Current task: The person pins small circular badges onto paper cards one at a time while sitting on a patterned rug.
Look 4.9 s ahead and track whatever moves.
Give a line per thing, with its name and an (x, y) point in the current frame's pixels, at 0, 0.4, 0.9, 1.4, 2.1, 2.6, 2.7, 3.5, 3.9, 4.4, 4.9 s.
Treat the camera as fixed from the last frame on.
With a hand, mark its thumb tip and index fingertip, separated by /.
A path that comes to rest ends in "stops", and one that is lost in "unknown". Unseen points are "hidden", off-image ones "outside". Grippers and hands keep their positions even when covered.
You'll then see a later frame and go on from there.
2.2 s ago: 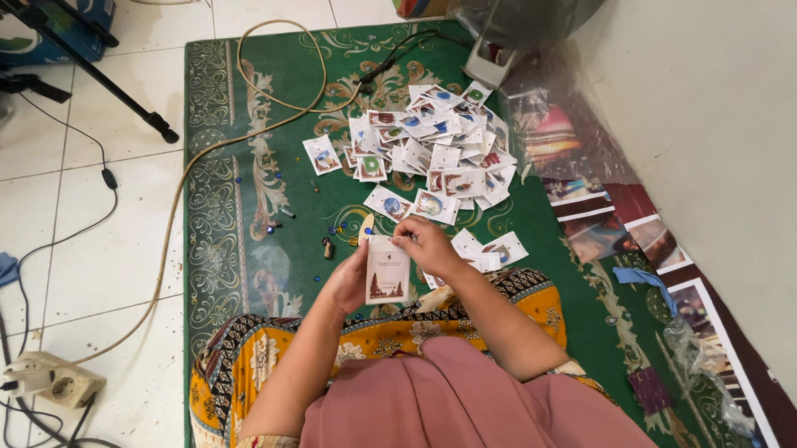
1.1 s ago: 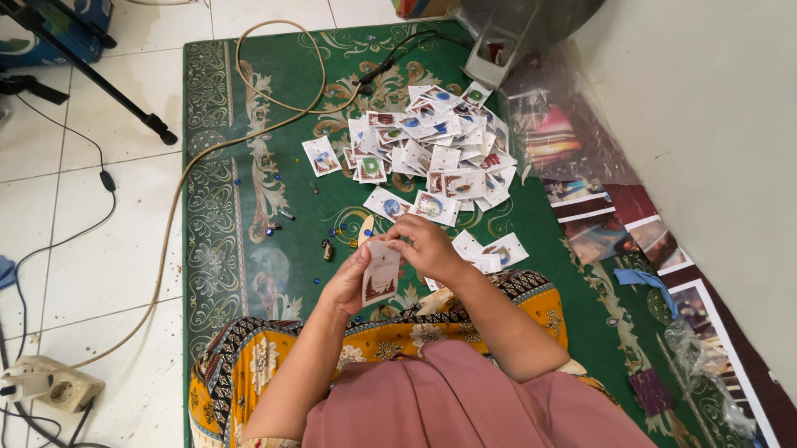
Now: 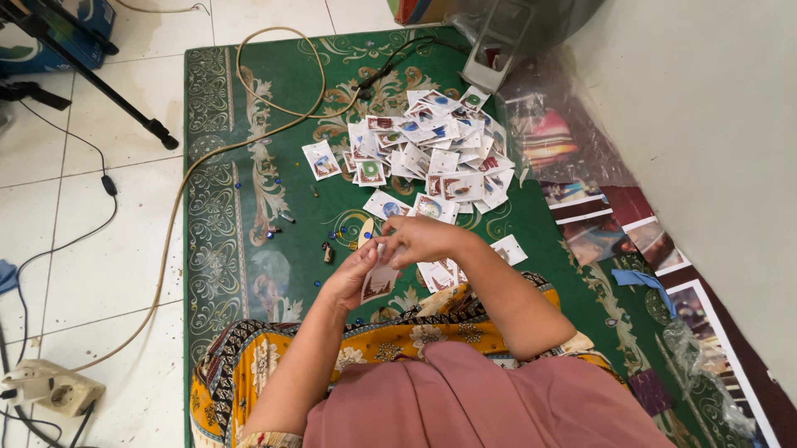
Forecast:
white printed paper card: (380, 274) (380, 275) (377, 270) (381, 269) (382, 273) (386, 263) (387, 262) (401, 246) (404, 247) (400, 245) (388, 235)
pale pink round badge: hidden hidden hidden (400, 226) (382, 249) (387, 266) (388, 266) (402, 253) (406, 253) (401, 252) (391, 243)
left hand: (377, 251)/(389, 241) (377, 249)/(389, 243) (369, 247)/(384, 238) (368, 245)/(384, 235) (368, 248)/(390, 237) (361, 232)/(392, 227) (364, 236)/(389, 229) (387, 219)/(393, 218) (391, 219)/(393, 218) (390, 213)/(393, 214) (361, 207)/(378, 208)
right hand: (394, 267)/(389, 262) (393, 269)/(393, 266) (389, 244)/(388, 240) (399, 220)/(389, 211) (384, 244)/(379, 236) (380, 236)/(381, 228) (384, 245)/(380, 225) (399, 220)/(405, 192) (399, 223)/(401, 214) (408, 215)/(405, 213) (395, 237)/(397, 230)

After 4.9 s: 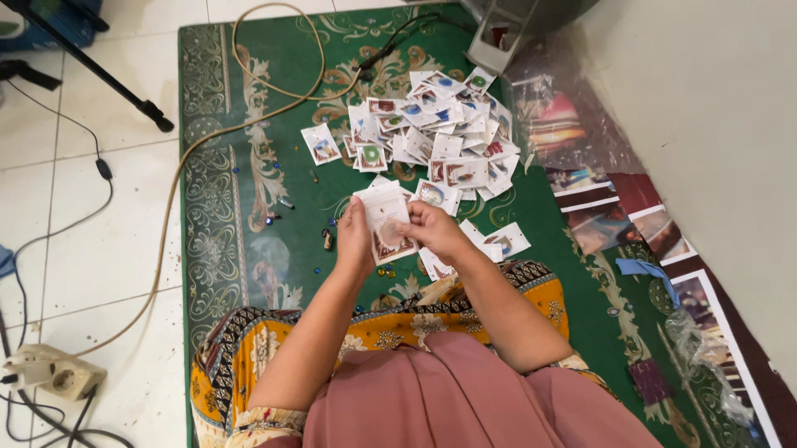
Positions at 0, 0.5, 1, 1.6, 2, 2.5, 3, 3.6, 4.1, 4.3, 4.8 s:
white printed paper card: (387, 224) (435, 195) (452, 175) stops
pale pink round badge: (391, 233) (434, 200) (446, 182) stops
white printed paper card: hidden hidden (462, 241) (462, 241) (462, 241) (462, 241) (462, 241) (462, 241) (462, 241) (457, 246) (418, 251)
blue and amber beads: hidden (379, 260) (379, 260) (379, 260) (362, 263) (363, 268) hidden hidden (374, 256) stops
left hand: (359, 195)/(377, 196) (404, 326)/(397, 325) (406, 365)/(406, 362) (383, 311)/(376, 314) (347, 276)/(351, 280) (348, 276)/(357, 281) (349, 275)/(357, 278) (351, 273)/(360, 277) (356, 277)/(363, 280) (356, 278)/(362, 279) (359, 268)/(365, 269)
right hand: (395, 226)/(397, 219) (440, 203)/(445, 198) (423, 299)/(416, 296) (381, 309)/(378, 308) (342, 237)/(341, 238) (347, 242)/(344, 244) (304, 226)/(297, 224) (325, 240)/(317, 240) (408, 224)/(408, 222) (449, 226)/(451, 225) (422, 242)/(425, 231)

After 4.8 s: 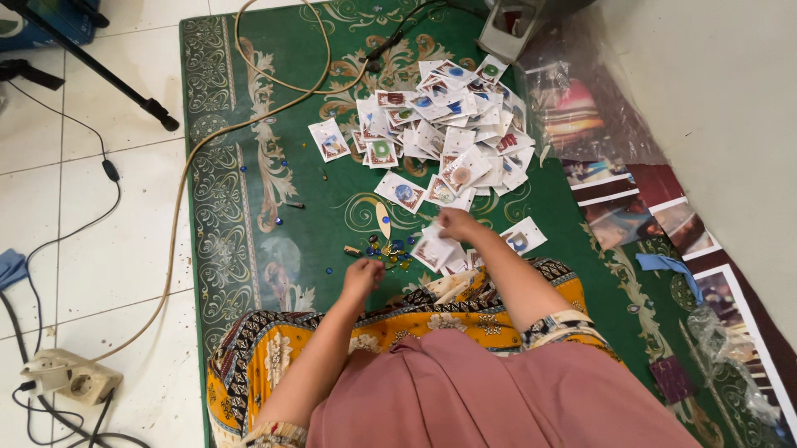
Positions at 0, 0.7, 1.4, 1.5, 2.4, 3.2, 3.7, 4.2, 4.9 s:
white printed paper card: (435, 246) (422, 236) (420, 249) (419, 250) (411, 249) (413, 257) (413, 259) (414, 263) (418, 264)
left hand: (376, 265)/(382, 266) (409, 216)/(410, 219) (398, 206)/(425, 215) (397, 205)/(426, 216) (391, 207)/(417, 215) (393, 218)/(418, 229) (393, 218)/(415, 208) (404, 225)/(423, 215) (400, 223)/(425, 228)
right hand: (438, 237)/(441, 226) (426, 210)/(428, 202) (424, 209)/(425, 207) (425, 206)/(425, 206) (424, 211)/(425, 210) (418, 225)/(419, 225) (421, 227)/(419, 228) (430, 236)/(423, 239) (421, 236)/(412, 234)

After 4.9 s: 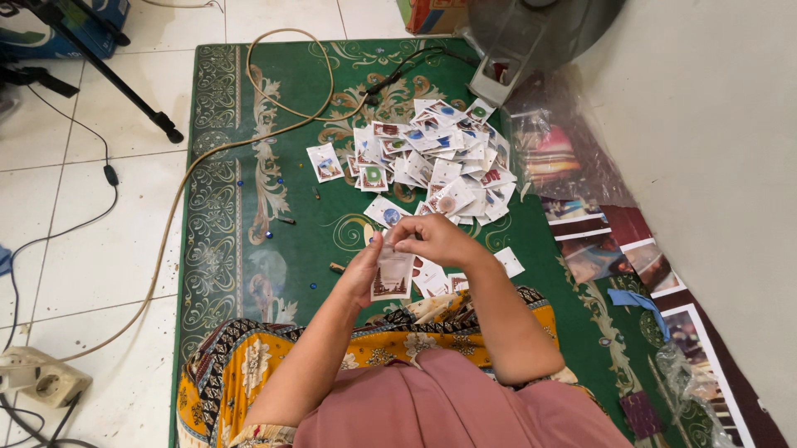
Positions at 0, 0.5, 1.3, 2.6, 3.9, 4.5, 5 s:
small dark red badge: hidden (404, 220) (405, 223) (389, 251) (383, 259) stops
right hand: (398, 246)/(389, 243) (419, 200)/(400, 197) (412, 224)/(405, 204) (388, 255)/(386, 233) (385, 261)/(385, 249) (387, 260)/(384, 245) (384, 251)/(381, 235)

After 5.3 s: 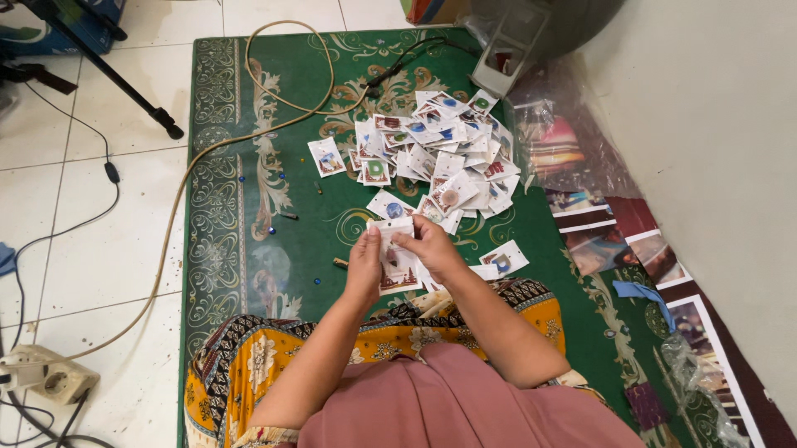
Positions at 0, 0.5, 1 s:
right hand: (388, 236)/(392, 225) (392, 237)/(401, 228) (405, 220)/(406, 219)

